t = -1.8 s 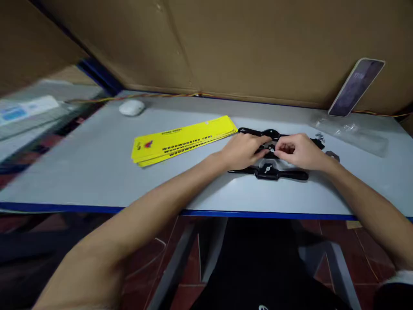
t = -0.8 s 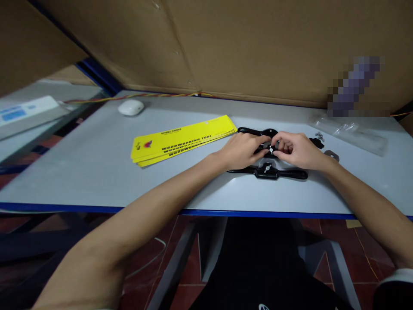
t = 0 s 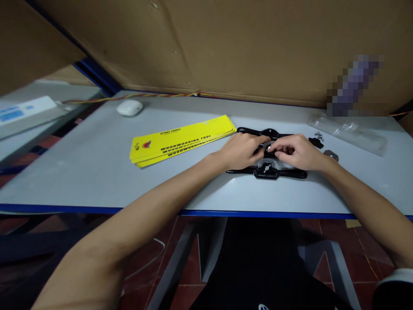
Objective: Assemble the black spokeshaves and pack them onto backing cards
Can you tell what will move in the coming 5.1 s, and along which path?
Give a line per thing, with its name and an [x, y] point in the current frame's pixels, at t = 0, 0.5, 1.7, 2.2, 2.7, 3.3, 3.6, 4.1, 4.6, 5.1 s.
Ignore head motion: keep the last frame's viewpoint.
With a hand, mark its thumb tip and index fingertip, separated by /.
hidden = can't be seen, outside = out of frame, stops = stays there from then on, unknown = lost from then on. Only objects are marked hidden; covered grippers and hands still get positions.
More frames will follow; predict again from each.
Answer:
right hand: [276, 154]/[269, 155] [274, 154]/[268, 151] [270, 152]/[274, 151] [270, 152]/[280, 155] [271, 155]/[265, 152] [273, 149]/[276, 151] [273, 151]/[277, 152] [273, 154]/[266, 149] [274, 152]/[266, 153] [272, 148]/[272, 151]

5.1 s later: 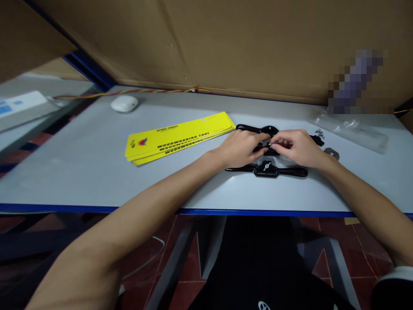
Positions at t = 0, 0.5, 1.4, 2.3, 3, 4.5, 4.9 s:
silver thumb screw: [270, 145] [277, 137] [274, 142] [274, 140] [274, 141] [270, 145] [270, 143]

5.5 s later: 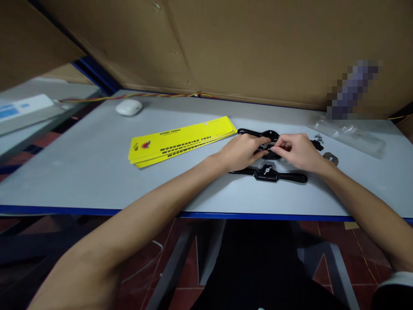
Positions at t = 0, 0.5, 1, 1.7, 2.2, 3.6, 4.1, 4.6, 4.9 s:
right hand: [270, 149]/[278, 152] [272, 150]/[280, 154] [270, 154]/[273, 149] [279, 151]/[268, 152] [280, 149]/[274, 151] [279, 152]/[270, 150] [278, 152]/[267, 152] [279, 153]/[277, 157] [277, 154]/[269, 158]

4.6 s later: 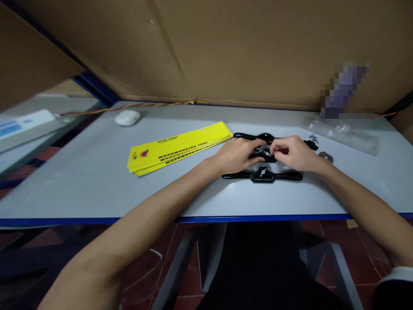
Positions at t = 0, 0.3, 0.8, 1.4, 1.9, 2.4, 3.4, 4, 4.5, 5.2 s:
left hand: [261, 158]/[264, 146] [261, 158]/[264, 146] [261, 158]/[265, 146] [262, 158]/[264, 146] [261, 158]/[257, 152] stops
right hand: [275, 155]/[273, 158] [274, 156]/[266, 160] [273, 155]/[271, 155] [271, 159]/[270, 162] [277, 149]/[269, 148] [277, 151]/[271, 149] [273, 153]/[269, 152] stops

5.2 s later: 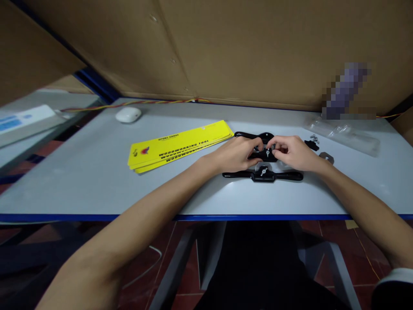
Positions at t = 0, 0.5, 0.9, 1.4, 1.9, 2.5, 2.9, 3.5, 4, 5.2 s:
right hand: [273, 152]/[267, 152] [273, 153]/[266, 152] [271, 154]/[273, 154] [271, 154]/[275, 154] [270, 158]/[274, 158] [266, 154]/[275, 153] [269, 150]/[280, 157] [271, 156]/[263, 152] [267, 157]/[273, 150] [288, 136]/[291, 138]

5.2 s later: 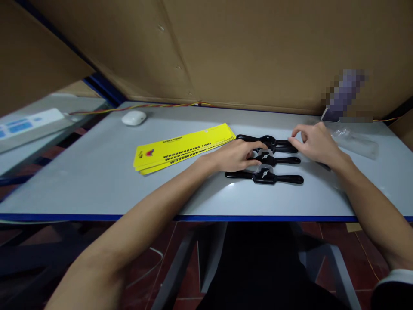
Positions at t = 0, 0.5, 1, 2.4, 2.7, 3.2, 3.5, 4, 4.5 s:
slotted steel blade: hidden [325, 160] hidden [267, 142] stops
black cap plate: [312, 148] [312, 148] [312, 148] [312, 148] [309, 146] [308, 144] [301, 143] stops
left hand: [260, 162]/[266, 151] [256, 163]/[266, 157] [255, 163]/[266, 158] [256, 143]/[257, 141] [255, 142]/[255, 144] [255, 144]/[256, 141] [257, 147]/[260, 139] [258, 148]/[258, 145] [258, 149]/[259, 146]
right hand: [289, 139]/[291, 141] [313, 153]/[323, 156] unknown

